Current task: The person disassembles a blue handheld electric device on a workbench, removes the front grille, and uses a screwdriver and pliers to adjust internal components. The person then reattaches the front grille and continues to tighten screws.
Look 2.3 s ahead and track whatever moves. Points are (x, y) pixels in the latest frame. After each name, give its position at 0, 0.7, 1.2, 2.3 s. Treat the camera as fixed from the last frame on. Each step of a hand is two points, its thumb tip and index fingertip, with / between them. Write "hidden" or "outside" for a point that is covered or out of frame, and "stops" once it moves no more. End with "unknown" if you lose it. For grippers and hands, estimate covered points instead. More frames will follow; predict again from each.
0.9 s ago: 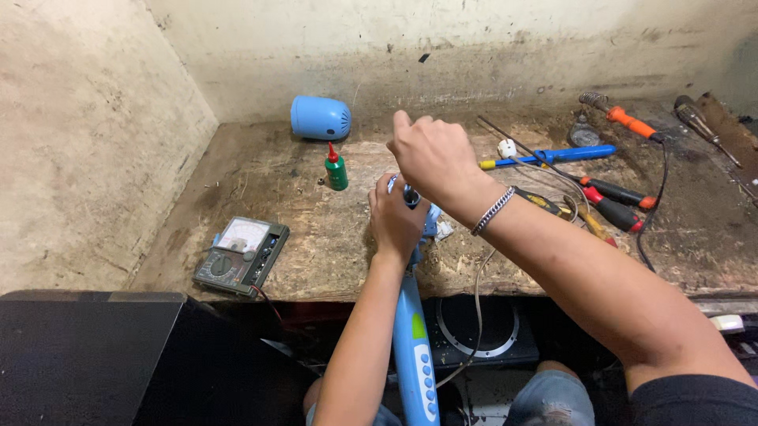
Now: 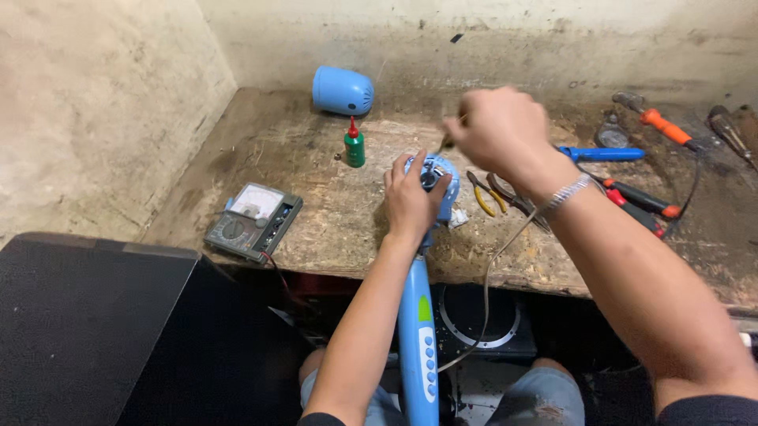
yellow and black screwdriver: (456, 128) (423, 127) (421, 127) (404, 137)
left hand: (449, 181)/(423, 153) (317, 150)/(322, 138) (308, 166)/(310, 164) (342, 105)/(348, 97)
right hand: (448, 127)/(462, 126) (432, 144)/(427, 136) (433, 146)/(429, 136) (416, 154)/(411, 133)

